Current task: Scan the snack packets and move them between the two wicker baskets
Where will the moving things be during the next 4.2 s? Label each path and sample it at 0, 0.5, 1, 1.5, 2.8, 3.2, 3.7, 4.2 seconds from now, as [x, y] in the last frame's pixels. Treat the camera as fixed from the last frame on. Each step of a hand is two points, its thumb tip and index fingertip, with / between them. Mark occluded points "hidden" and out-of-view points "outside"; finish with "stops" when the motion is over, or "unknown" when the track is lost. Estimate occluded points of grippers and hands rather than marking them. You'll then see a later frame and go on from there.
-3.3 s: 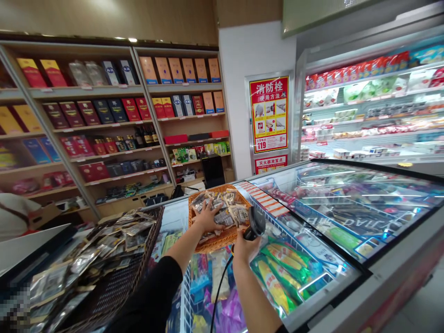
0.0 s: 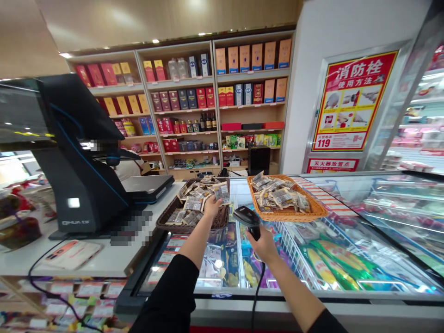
black barcode scanner: [250, 221] [249, 221] [299, 221] [252, 225] [252, 223] [247, 222] [256, 223] [291, 219]
clear snack packet: [221, 193] [222, 192] [262, 189] hidden hidden hidden hidden hidden
clear snack packet: hidden hidden hidden [195, 203] hidden [220, 195] [219, 196] [268, 196]
left hand: [224, 198]/[224, 197] [224, 198]/[223, 197] [255, 192]/[253, 185] [194, 209]/[194, 207] unknown
right hand: [247, 231]/[248, 229] [246, 231]/[248, 229] [290, 218]/[291, 225] [248, 228]/[248, 228] [246, 233]/[249, 234] [244, 235]/[245, 231] [250, 230]/[252, 230] [283, 218]/[284, 225]

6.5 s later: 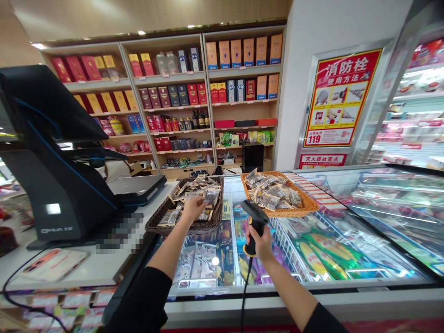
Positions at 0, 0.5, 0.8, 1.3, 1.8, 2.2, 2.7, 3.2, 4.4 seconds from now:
black barcode scanner: [256, 220] [293, 214] [281, 213] [249, 224] [249, 223] stops
clear snack packet: [211, 196] [272, 194] hidden hidden hidden hidden hidden hidden hidden
clear snack packet: hidden hidden hidden [203, 214] [203, 204] [206, 204] [207, 202] stops
left hand: [208, 203]/[207, 202] [266, 198]/[264, 195] [239, 196]/[238, 194] [207, 221]/[197, 214] [206, 213]/[204, 210] [203, 209]/[201, 203] [206, 209]/[201, 213] stops
right hand: [250, 226]/[252, 230] [287, 215]/[287, 219] [275, 214]/[276, 219] [245, 229]/[244, 226] [245, 229]/[243, 225] [244, 229]/[245, 228] [243, 229]/[245, 229] [241, 232]/[241, 232] [241, 232]/[240, 232]

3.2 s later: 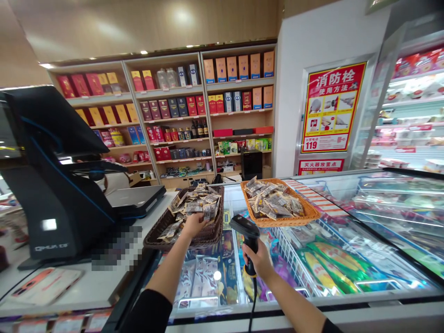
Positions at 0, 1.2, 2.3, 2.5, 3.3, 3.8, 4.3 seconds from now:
black barcode scanner: [248, 234] [247, 233] [272, 224] [285, 224] [251, 232] stops
clear snack packet: [209, 211] [210, 211] [213, 197] [243, 189] hidden hidden hidden
left hand: [207, 220]/[202, 225] [208, 220]/[202, 225] [214, 206]/[211, 210] [242, 196]/[239, 196] [197, 219]/[199, 217] [193, 226]/[189, 222] [204, 226]/[197, 226]
right hand: [243, 243]/[243, 243] [243, 244]/[242, 243] [264, 228]/[265, 234] [277, 224]/[279, 230] [246, 236]/[248, 238] stops

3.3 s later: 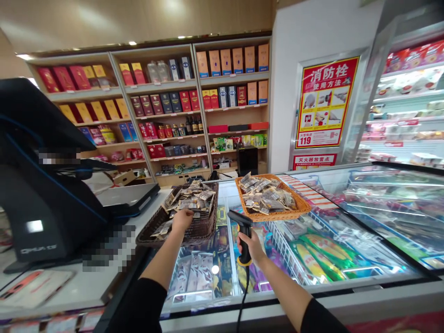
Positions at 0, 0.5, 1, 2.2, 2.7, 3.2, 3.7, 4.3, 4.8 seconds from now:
black barcode scanner: [243, 228] [244, 228] [244, 228] [242, 226] [277, 219] [233, 233] [234, 236] [241, 221] [239, 222]
clear snack packet: hidden hidden [195, 223] [202, 202] [260, 198] hidden hidden hidden hidden
clear snack packet: hidden hidden hidden hidden hidden hidden [190, 216] [212, 198] [212, 200]
left hand: [191, 216]/[193, 214] [187, 223]/[183, 219] [198, 223]/[191, 223] [199, 206]/[197, 203] [255, 196]/[258, 193] [190, 227]/[190, 225] [193, 226]/[188, 224] [213, 202]/[215, 203] [213, 202]/[213, 204]
right hand: [239, 232]/[241, 233] [240, 233]/[240, 232] [240, 233]/[240, 232] [237, 236]/[240, 237] [269, 219]/[270, 226] [229, 238]/[230, 237] [229, 241]/[232, 242] [239, 233]/[240, 230] [238, 235]/[238, 232]

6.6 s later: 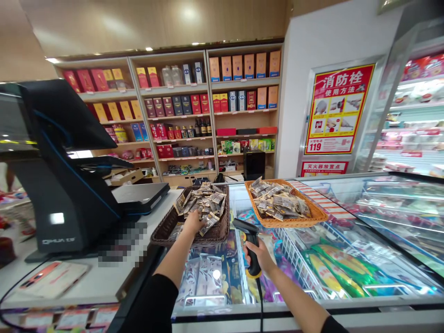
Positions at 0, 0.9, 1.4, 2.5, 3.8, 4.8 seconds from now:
black barcode scanner: [250, 236] [258, 226] [251, 226] [274, 222] [255, 224] [255, 224]
clear snack packet: [207, 222] [225, 202] [224, 201] hidden hidden hidden
left hand: [206, 224]/[202, 216] [229, 203]/[226, 200] [227, 204]/[225, 201] [231, 202]/[232, 201] stops
right hand: [246, 240]/[247, 241] [257, 239]/[256, 236] [253, 240]/[251, 233] [267, 226]/[269, 233] [258, 238]/[257, 234] [258, 238]/[257, 236]

